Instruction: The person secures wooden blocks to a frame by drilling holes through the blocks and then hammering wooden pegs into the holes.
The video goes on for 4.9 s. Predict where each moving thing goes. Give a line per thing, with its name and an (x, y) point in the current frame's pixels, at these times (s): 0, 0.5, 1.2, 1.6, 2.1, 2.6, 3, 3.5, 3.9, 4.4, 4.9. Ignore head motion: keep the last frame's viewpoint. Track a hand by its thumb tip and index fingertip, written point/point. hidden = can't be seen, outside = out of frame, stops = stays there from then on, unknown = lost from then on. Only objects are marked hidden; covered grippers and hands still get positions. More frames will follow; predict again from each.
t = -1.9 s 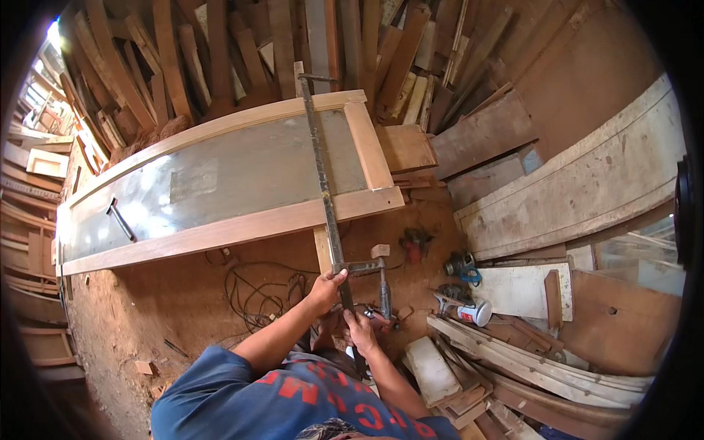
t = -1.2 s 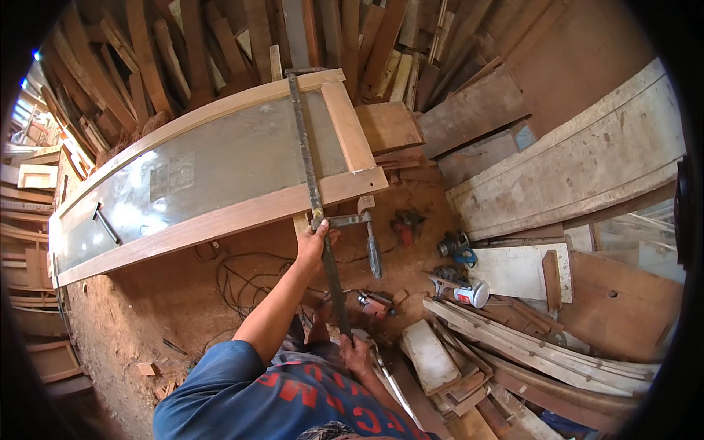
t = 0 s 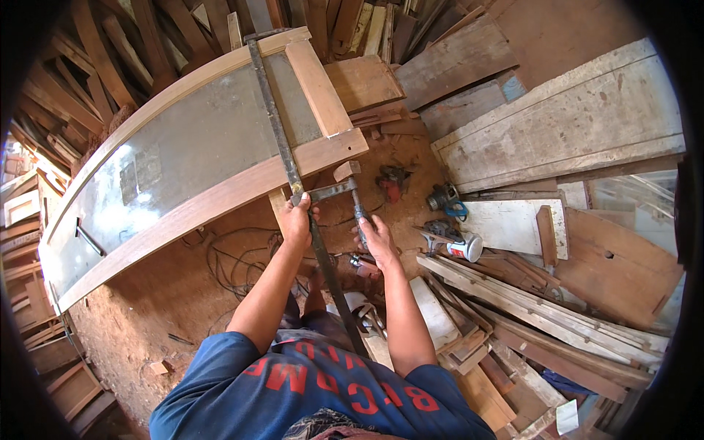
long metal bar clamp with wooden pad: (293, 176) (292, 173) (294, 177) (296, 174) (295, 169) (293, 172) (292, 169) (294, 190) (294, 200) (291, 199) (289, 196)
left hand: (307, 193)/(306, 198) (306, 194)/(308, 197) (316, 220)/(320, 223) (309, 187)/(311, 194) (309, 188)/(310, 193) (307, 189)/(308, 195) (307, 190)/(309, 196) (341, 113)/(342, 105) (354, 157)/(356, 149) stops
right hand: (359, 221)/(359, 221) (319, 268)/(321, 270) (322, 263)/(323, 264) (326, 273)/(329, 274) (354, 216)/(370, 205) (364, 210)/(359, 216) (352, 220)/(356, 221) (351, 232)/(356, 230) (348, 230)/(359, 232) (349, 230)/(356, 235) (352, 226)/(363, 231)

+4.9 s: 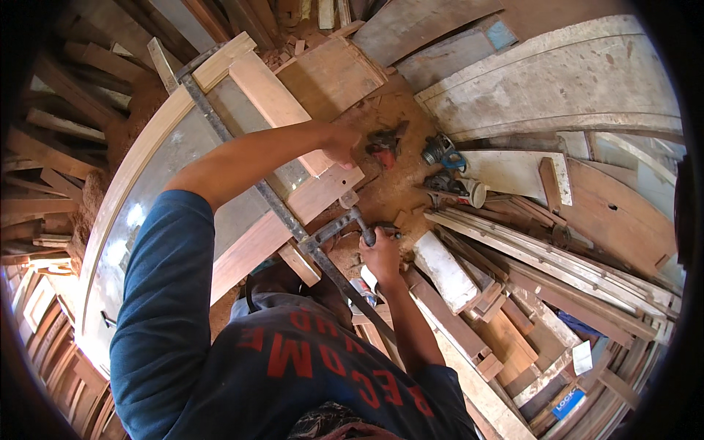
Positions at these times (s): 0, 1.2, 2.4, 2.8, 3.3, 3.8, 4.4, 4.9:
long metal bar clamp with wooden pad: (289, 220) (298, 215) (318, 205) (291, 217) stops
dark-handled hammer: (110, 321) (110, 321) (125, 319) (103, 285) (311, 64) (311, 65) (306, 71) (310, 80)
left hand: (349, 172)/(340, 159) (351, 168)/(342, 153) (146, 318)/(149, 322) (120, 300)/(127, 307) (154, 139)/(148, 139) (162, 128)/(155, 139) stops
right hand: (361, 239)/(373, 240) (363, 239)/(374, 230) (358, 191)/(367, 174) (184, 242)/(187, 219) (302, 91)/(317, 90) (312, 78)/(314, 79) (312, 77)/(318, 78) (311, 85)/(317, 84)

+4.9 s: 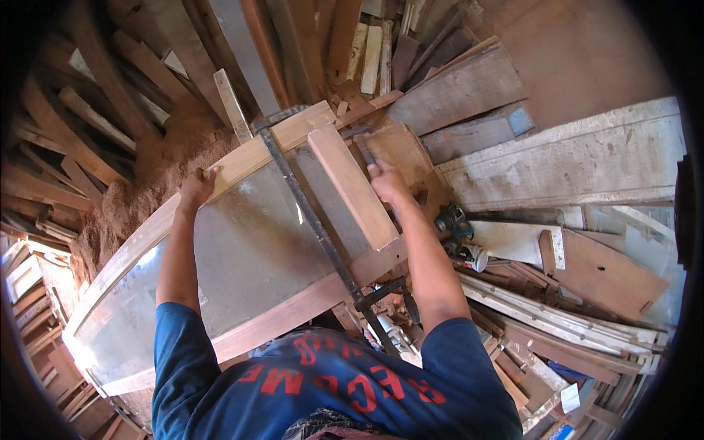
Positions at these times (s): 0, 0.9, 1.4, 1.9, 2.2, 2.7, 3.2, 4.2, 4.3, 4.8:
dark-handled hammer: (368, 157) (430, 227) (395, 236) (274, 287) (285, 292) stops
left hand: (216, 170)/(203, 176) (210, 168)/(198, 171) (210, 168)/(196, 168) (183, 250)/(170, 239) (192, 277)/(182, 266) (201, 283)/(191, 269) (203, 281)/(193, 264) (203, 282)/(194, 264) (205, 282)/(196, 263) (204, 288)/(196, 268)
right hand: (374, 166)/(376, 164) (426, 244)/(427, 236) (393, 261)/(399, 246) (292, 298)/(294, 287) (396, 268)/(394, 262) (397, 266)/(393, 236) (380, 272)/(376, 246) (395, 253)/(397, 235) (397, 262)/(392, 240) (411, 237)/(399, 225)

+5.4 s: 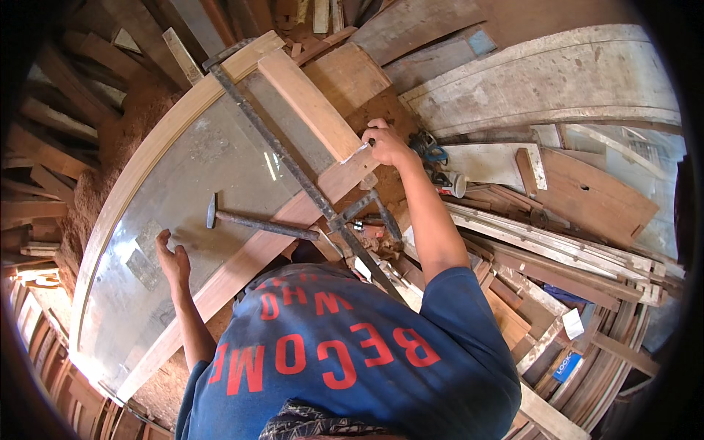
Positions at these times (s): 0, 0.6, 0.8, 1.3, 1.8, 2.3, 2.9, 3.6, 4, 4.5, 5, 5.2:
left hand: (176, 249)/(167, 231) (180, 246)/(171, 227) (180, 243)/(172, 223) (179, 252)/(171, 232) (182, 251)/(174, 230) (189, 251)/(181, 231) (192, 290)/(177, 270) (191, 296)/(177, 275) stops
right hand: (377, 147)/(365, 142) (363, 179)/(364, 146) (368, 177)/(361, 149) (375, 148)/(363, 141) (370, 169)/(369, 142) (366, 184)/(343, 164) (300, 74)/(294, 48) (281, 83)/(274, 57) (266, 88)/(262, 79) (303, 46)/(299, 42) (300, 57)/(290, 52) (295, 54)/(281, 44)

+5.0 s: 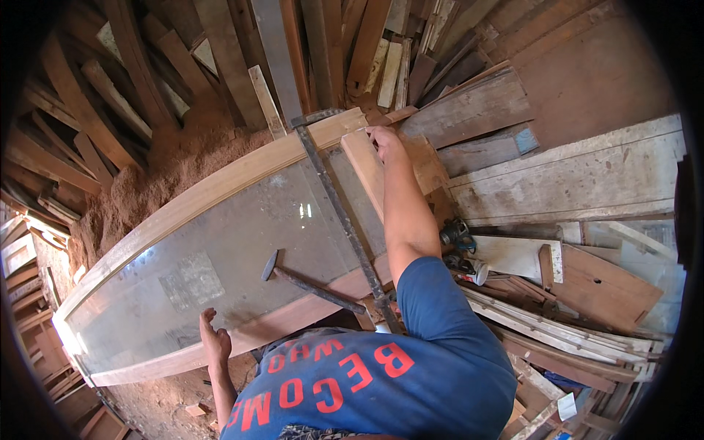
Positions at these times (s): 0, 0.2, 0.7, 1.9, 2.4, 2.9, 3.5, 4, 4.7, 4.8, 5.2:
long metal bar clamp with wooden pad: (371, 275) (371, 275) (371, 275) (371, 275) (372, 268) (356, 263) (356, 259) (369, 245) (375, 233) (377, 228) (374, 220)
left hand: (219, 335)/(212, 312) (219, 332)/(212, 308) (223, 314)/(219, 287) (228, 319)/(223, 294) (245, 350)/(245, 341) (287, 384)/(284, 383) (310, 394)/(303, 389) (311, 390)/(306, 388) (302, 389)/(299, 387) (300, 389)/(298, 387) (297, 394)/(295, 391)
right hand: (369, 136)/(360, 128) (369, 135)/(357, 121) (430, 249)/(420, 233) (420, 282)/(433, 262) (412, 302)/(414, 297) (403, 302)/(402, 295) (402, 291)/(409, 285) (416, 279)/(423, 273) (417, 278)/(418, 273) (425, 273)/(429, 265) (428, 269)/(430, 261)

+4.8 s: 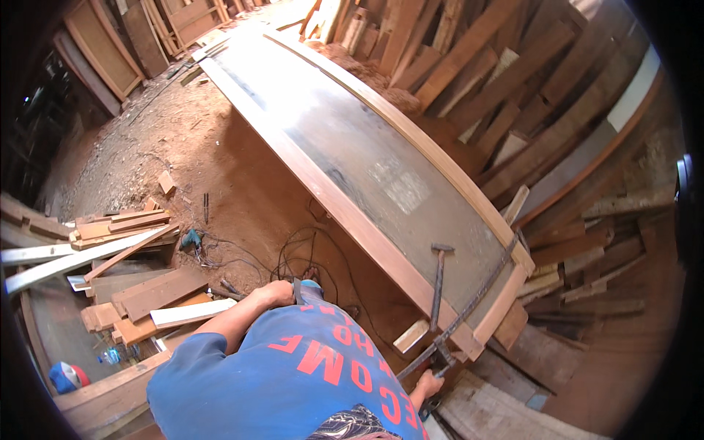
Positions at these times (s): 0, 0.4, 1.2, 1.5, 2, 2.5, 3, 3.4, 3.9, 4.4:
left hand: (297, 302)/(292, 299) (299, 300)/(293, 297) (288, 288)/(283, 287) (258, 271)/(254, 275) (233, 245)/(233, 244) (210, 157)/(210, 158) (184, 107)/(184, 107) (171, 90)/(166, 89) (187, 91)/(185, 93) (183, 89)/(183, 90)
right hand: (432, 377)/(438, 377) (434, 378)/(439, 377) (467, 335)/(474, 336) (350, 273)/(355, 264) (319, 213)/(323, 212) (275, 139)/(280, 141) (281, 98)/(288, 100) (242, 82)/(249, 85) (227, 82)/(235, 86) (227, 78)/(234, 82)

